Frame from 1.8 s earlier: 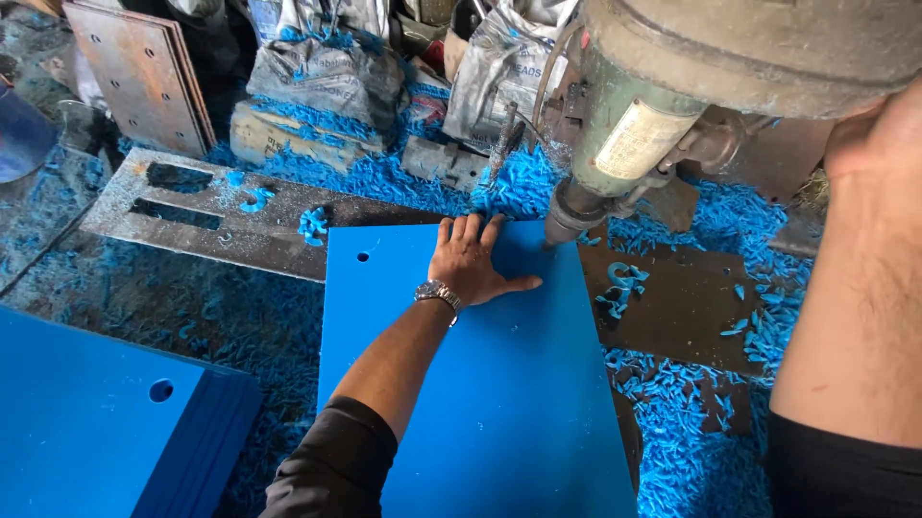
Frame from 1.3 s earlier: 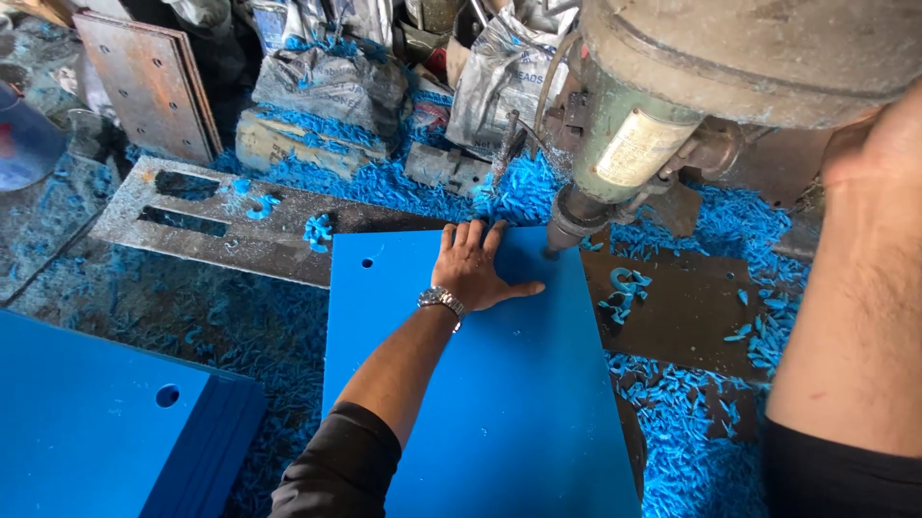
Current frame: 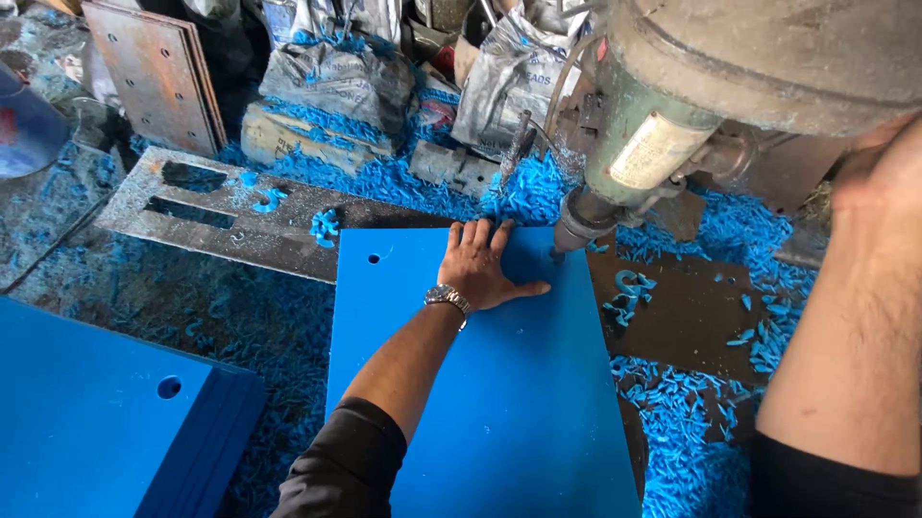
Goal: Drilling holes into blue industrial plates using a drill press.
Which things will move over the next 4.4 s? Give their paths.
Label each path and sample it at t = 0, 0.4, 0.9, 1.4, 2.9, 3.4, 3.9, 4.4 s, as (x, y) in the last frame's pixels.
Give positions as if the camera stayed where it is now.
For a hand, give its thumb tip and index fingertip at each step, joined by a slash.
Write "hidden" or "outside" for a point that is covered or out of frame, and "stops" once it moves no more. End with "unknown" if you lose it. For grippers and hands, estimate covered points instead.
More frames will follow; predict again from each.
metal drill press feed lever: (792, 140) (800, 137) (796, 141) (798, 142) (827, 146) (816, 151) (833, 152) (842, 156)
right hand: outside/(910, 121) outside outside/(921, 122) outside/(920, 125) outside/(913, 134) outside/(904, 145) outside outside

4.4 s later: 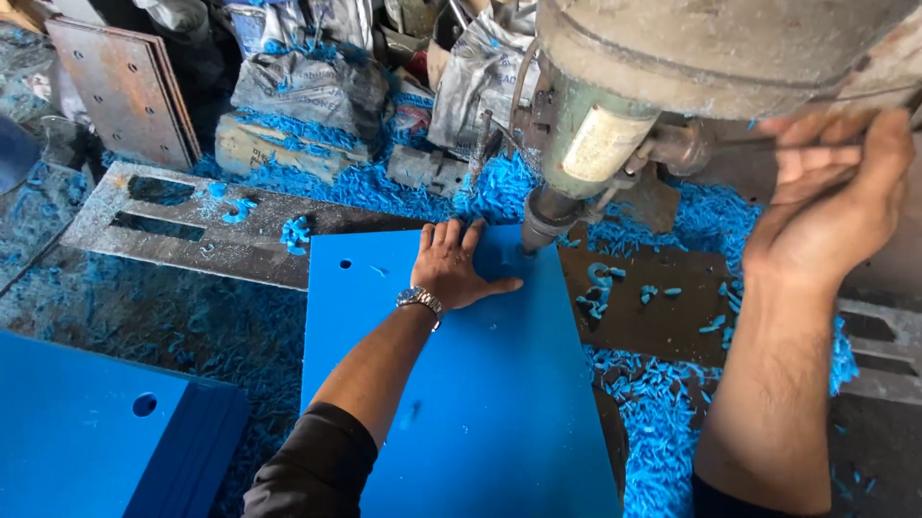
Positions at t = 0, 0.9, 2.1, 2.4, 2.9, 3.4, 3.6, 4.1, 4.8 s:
metal drill press feed lever: (771, 144) (735, 150) (745, 159) (738, 162) (736, 160) (741, 164) (744, 155) (735, 162) (704, 177)
right hand: (902, 126)/(847, 140) (856, 160)/(823, 168) (872, 186)/(820, 198) (864, 194)/(814, 205) (859, 202)/(812, 210) (845, 214)/(802, 225) (844, 211)/(803, 224) (844, 218)/(795, 234) (837, 228)/(785, 243)

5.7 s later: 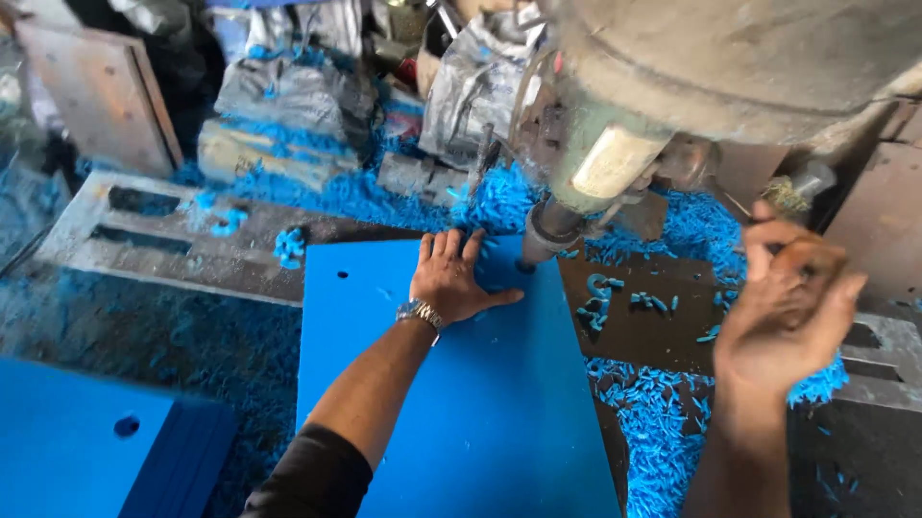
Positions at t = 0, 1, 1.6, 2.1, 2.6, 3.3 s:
blue plastic plate with corner holes: (449, 380) (448, 383) (440, 387) hidden hidden (389, 424)
metal drill press feed lever: (738, 210) (683, 240) (698, 235) stops
left hand: (518, 295)/(476, 229) (515, 298)/(475, 232) (551, 317)/(512, 259) outside (400, 420)/(398, 387) (195, 406)/(180, 405)
right hand: (850, 275)/(791, 263) (701, 260)/(665, 280) (547, 511)/(539, 499) unknown

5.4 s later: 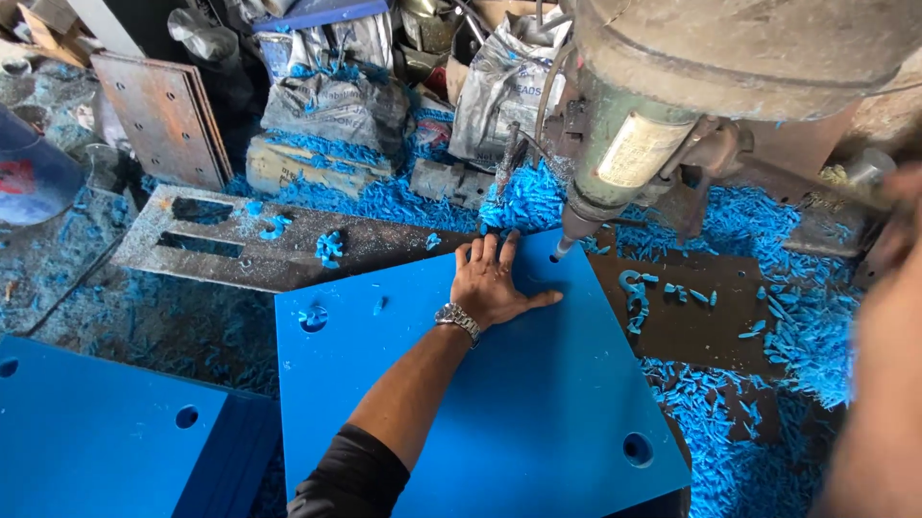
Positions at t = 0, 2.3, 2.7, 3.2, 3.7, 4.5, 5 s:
metal drill press feed lever: (807, 180) hidden (776, 137) stops

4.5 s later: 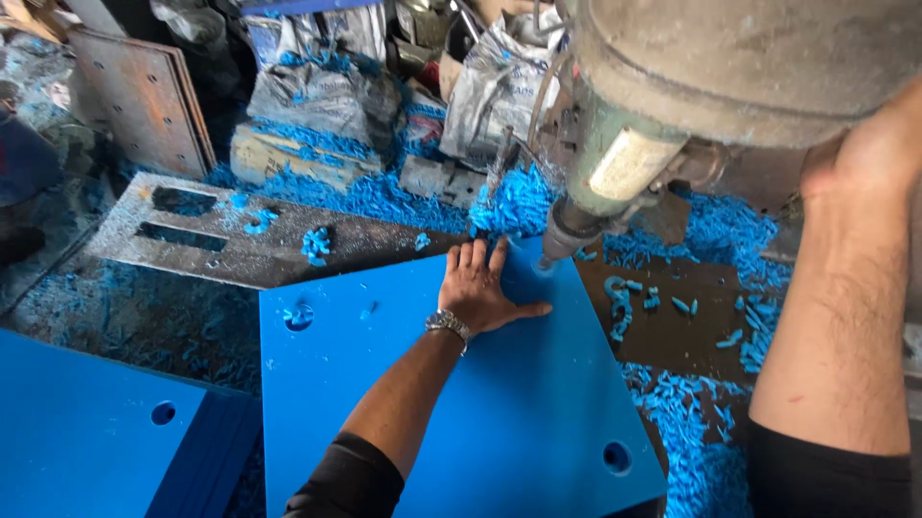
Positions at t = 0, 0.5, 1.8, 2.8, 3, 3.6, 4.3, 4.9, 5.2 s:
metal drill press feed lever: (764, 150) (762, 149) (757, 151) (765, 159) (768, 158) (782, 156) (786, 163) (774, 167) (770, 166)
right hand: outside/(873, 16) (921, 63)/(870, 16) (918, 94)/(893, 117) outside/(900, 123) outside/(892, 121) outside/(899, 136) outside/(884, 159) (914, 158)/(876, 179) (910, 157)/(873, 182)

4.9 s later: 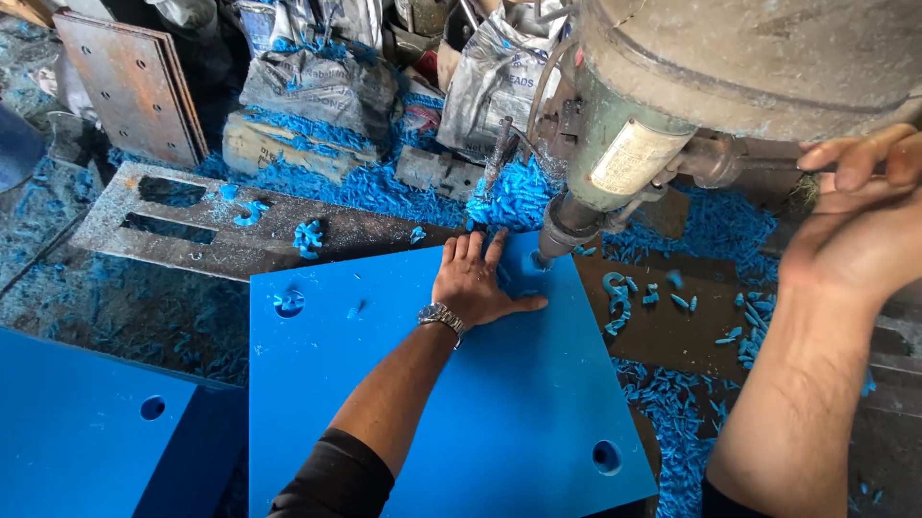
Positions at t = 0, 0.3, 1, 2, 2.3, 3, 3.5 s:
metal drill press feed lever: (792, 163) (789, 161) (802, 168) (793, 178) (786, 176) (778, 188) (776, 191)
right hand: outside/(903, 176) outside/(900, 180) outside/(904, 200) (920, 193)/(887, 226) (918, 191)/(886, 227) (917, 211)/(870, 258) (900, 224)/(857, 270)

